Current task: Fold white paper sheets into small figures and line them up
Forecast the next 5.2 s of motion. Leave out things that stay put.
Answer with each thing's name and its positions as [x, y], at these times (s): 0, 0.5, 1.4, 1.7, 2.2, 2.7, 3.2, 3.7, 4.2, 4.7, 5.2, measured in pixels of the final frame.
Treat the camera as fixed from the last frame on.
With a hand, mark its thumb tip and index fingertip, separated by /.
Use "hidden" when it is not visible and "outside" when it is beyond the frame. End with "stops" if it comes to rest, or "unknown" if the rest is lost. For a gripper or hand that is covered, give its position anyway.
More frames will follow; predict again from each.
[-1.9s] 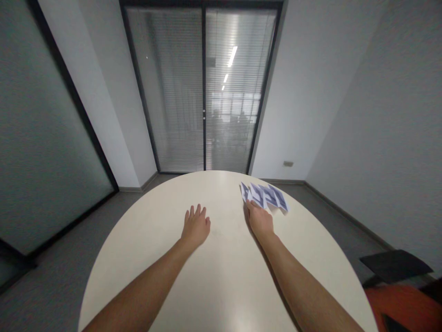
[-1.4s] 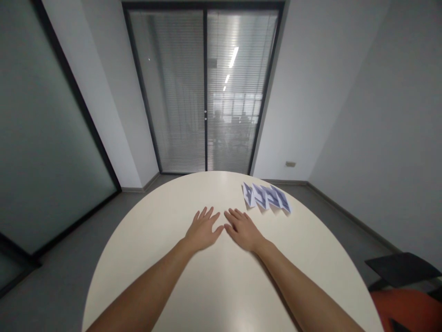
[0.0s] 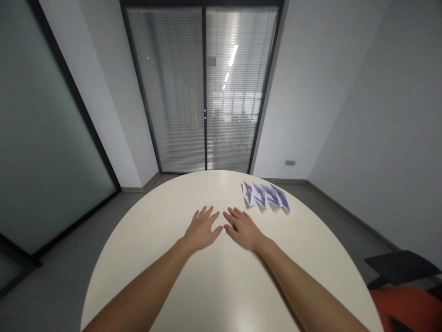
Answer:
white origami paper boat: [247, 194] [247, 194] [217, 201] [217, 204] [216, 210] [225, 210] [232, 208] [223, 208] [223, 208] [215, 198] [212, 197]
left hand: [222, 227]/[219, 213] [221, 227]/[219, 213] [209, 206]/[194, 190] [207, 206]/[194, 189] [205, 209]/[192, 189] [212, 211]/[208, 198] [216, 212]/[214, 208] [205, 203]/[205, 205] [205, 203]/[207, 208] unknown
right hand: [226, 227]/[224, 212] [242, 211]/[247, 198] [234, 213]/[229, 204] [231, 215]/[228, 206] [234, 212]/[231, 212] [249, 200]/[247, 201] unknown

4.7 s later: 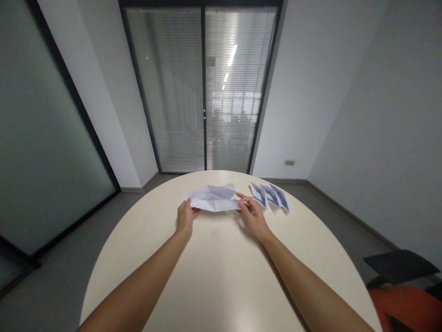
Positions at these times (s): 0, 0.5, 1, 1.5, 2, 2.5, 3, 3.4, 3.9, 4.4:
white origami paper boat: [214, 198] [212, 197] [218, 209] [217, 217] [206, 212] [203, 213] [188, 208] stops
white origami paper boat: [258, 195] [258, 195] [258, 195] [258, 195] [258, 195] [257, 191] [244, 185] [217, 202] [220, 202] [220, 204]
right hand: [241, 202]/[239, 204] [247, 199]/[246, 204] [237, 209]/[239, 199] [243, 208]/[237, 211] [240, 218]/[235, 199] [252, 209]/[249, 199] [256, 198]/[254, 192] [234, 210]/[230, 199] [235, 209]/[233, 205] [234, 215]/[230, 209]

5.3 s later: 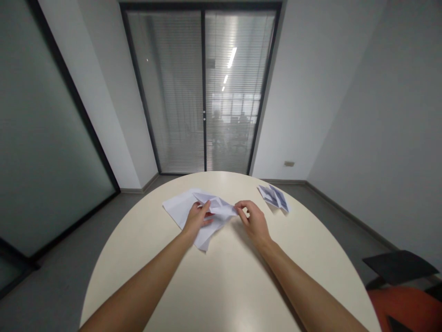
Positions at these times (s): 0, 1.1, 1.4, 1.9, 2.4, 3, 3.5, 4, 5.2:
white origami paper boat: [217, 207] [223, 216] [223, 214] [219, 206] [215, 201] [220, 195] [218, 214] [219, 210] [214, 205]
left hand: [211, 200]/[207, 202] [220, 210]/[220, 208] [216, 202]/[221, 205] [209, 198]/[214, 198] [202, 202]/[205, 201] [204, 199]/[208, 196] [208, 201]/[208, 198] [202, 196]/[201, 190] [186, 191]/[192, 189]
right hand: [238, 208]/[236, 209] [229, 218]/[224, 215] [226, 222]/[231, 204] [228, 220]/[229, 219] [243, 202]/[243, 202] [247, 197]/[248, 199] [231, 210]/[231, 210] [235, 207]/[235, 201] [253, 198]/[255, 188]

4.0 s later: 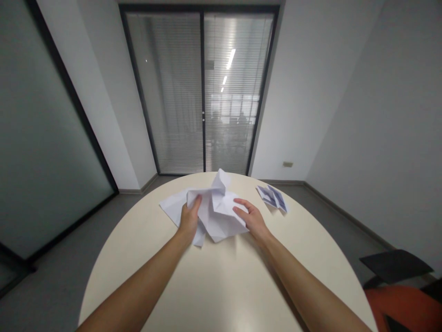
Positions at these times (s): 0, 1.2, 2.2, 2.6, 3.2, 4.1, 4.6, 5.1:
white origami paper boat: [218, 210] [215, 208] [203, 216] [202, 216] [198, 211] [185, 208] stops
white origami paper boat: [267, 197] [267, 197] [267, 197] [267, 197] [267, 197] [231, 192] [224, 208] [221, 208]
left hand: [202, 196]/[200, 191] [186, 192]/[191, 190] [187, 208]/[180, 199] [189, 213]/[168, 195] [220, 236]/[216, 214] [217, 208]/[205, 197] [222, 217]/[206, 190] [213, 208]/[209, 199]
right hand: [234, 207]/[234, 202] [252, 199]/[254, 189] [226, 234]/[215, 220] [228, 228]/[223, 210] [233, 224]/[226, 215] [249, 201]/[246, 195] [235, 212]/[231, 201] [235, 212]/[229, 210]

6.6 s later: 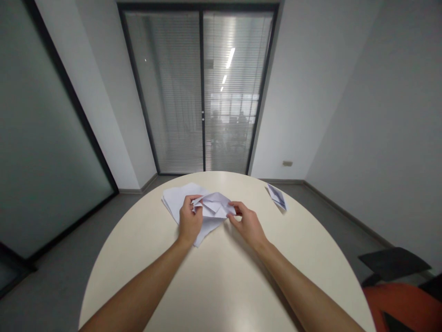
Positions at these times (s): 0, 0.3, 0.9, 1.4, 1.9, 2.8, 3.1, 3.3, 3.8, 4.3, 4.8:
white origami paper boat: [214, 207] [217, 207] [215, 205] [220, 216] [224, 218] [226, 222] [228, 221] [228, 222] [215, 208] [222, 206] [221, 207]
left hand: [200, 204]/[201, 198] [206, 207]/[206, 200] [203, 199]/[200, 196] [212, 213]/[215, 205] [226, 223]/[224, 202] [230, 227]/[225, 210] [224, 215]/[221, 210] [219, 209]/[217, 207] unknown
right hand: [230, 214]/[228, 204] [232, 212]/[231, 205] [233, 210]/[231, 203] [225, 214]/[223, 210] [225, 215]/[221, 214] [231, 206]/[228, 204] [233, 208]/[228, 206] [233, 211]/[231, 215] [239, 213]/[237, 213] [236, 216]/[232, 217] [244, 210]/[237, 199]

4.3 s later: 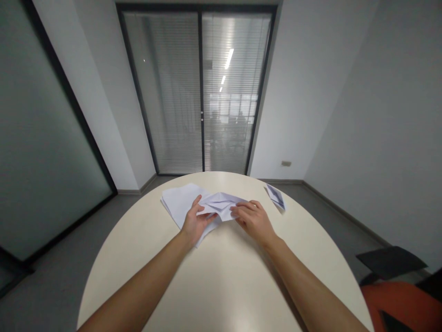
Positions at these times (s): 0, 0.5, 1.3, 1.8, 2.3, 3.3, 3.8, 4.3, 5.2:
white origami paper boat: [221, 206] [220, 207] [221, 211] [234, 216] [228, 210] [220, 207] [218, 214] [226, 222] [224, 191]
left hand: [205, 207]/[202, 195] [202, 201]/[205, 194] [203, 202]/[207, 202] [222, 225]/[221, 202] [211, 203]/[212, 199] [200, 196]/[201, 194] [203, 195]/[203, 194] [214, 203]/[216, 197] [191, 193]/[191, 191]
right hand: [235, 215]/[231, 216] [243, 210]/[236, 199] [236, 208]/[235, 209] [256, 193]/[257, 196] [252, 195]/[258, 194] [241, 204]/[243, 197] [231, 227]/[224, 214] [231, 215]/[229, 198] unknown

